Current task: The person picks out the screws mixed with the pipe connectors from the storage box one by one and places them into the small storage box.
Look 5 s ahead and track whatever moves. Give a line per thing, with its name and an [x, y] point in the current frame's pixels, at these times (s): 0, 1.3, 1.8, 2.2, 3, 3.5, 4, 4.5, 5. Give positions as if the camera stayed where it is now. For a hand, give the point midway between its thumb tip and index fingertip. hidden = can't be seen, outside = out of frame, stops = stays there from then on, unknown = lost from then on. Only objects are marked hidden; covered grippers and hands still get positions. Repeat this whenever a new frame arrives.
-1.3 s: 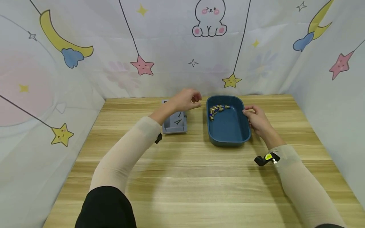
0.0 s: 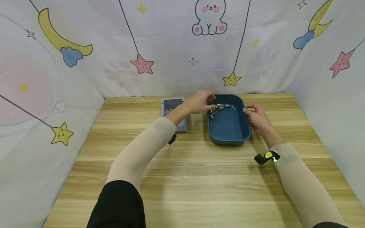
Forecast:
left hand: [211, 103] [219, 110] [216, 111] [216, 112] [216, 112] [216, 113] [217, 112] [218, 112] [220, 110]

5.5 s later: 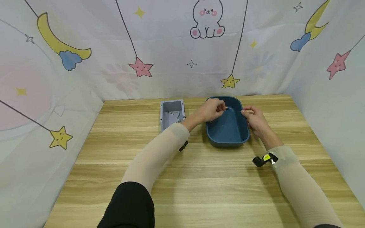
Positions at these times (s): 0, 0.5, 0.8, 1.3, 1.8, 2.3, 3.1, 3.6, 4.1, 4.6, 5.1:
small dark screw: [225, 110] [226, 111] [223, 111] [217, 110] [211, 110] [205, 108] [197, 105] [192, 105] [187, 105] [183, 106] [180, 108]
left hand: [220, 111] [221, 112] [219, 112] [214, 110] [207, 109] [202, 107] [194, 104] [190, 105] [184, 105] [180, 105] [176, 107]

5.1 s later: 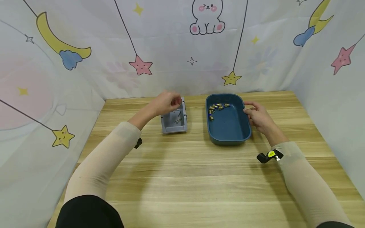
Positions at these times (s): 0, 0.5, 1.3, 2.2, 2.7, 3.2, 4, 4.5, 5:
left hand: [177, 105] [175, 109] [174, 110] [176, 109] [181, 106] [187, 105] [198, 105] [203, 105] [208, 104]

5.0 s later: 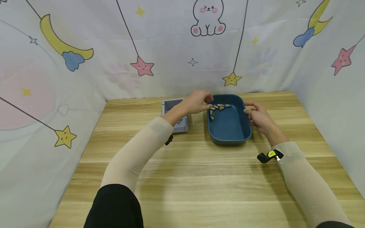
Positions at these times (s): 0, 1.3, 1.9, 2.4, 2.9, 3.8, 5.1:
left hand: [209, 104] [217, 107] [215, 110] [215, 112] [217, 111] [217, 111] [221, 111]

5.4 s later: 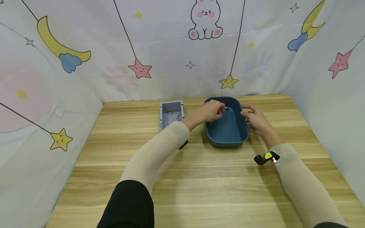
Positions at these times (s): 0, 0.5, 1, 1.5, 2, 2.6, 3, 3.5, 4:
small dark screw: [222, 113] [223, 115] [223, 116] [220, 116] [219, 115] [213, 111] [208, 109] [203, 108] [197, 105]
left hand: [219, 113] [220, 114] [220, 116] [217, 116] [216, 114] [209, 110] [204, 107] [200, 106] [194, 103]

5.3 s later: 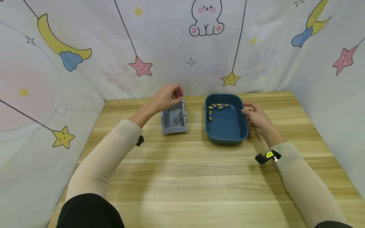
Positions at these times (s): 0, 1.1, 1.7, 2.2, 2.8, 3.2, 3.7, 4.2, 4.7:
small dark screw: [182, 99] [176, 105] [175, 109] [175, 109] [175, 109] hidden hidden hidden hidden
left hand: [179, 98] [174, 104] [172, 107] [172, 107] [172, 107] [174, 106] [179, 104] [187, 102] [194, 100]

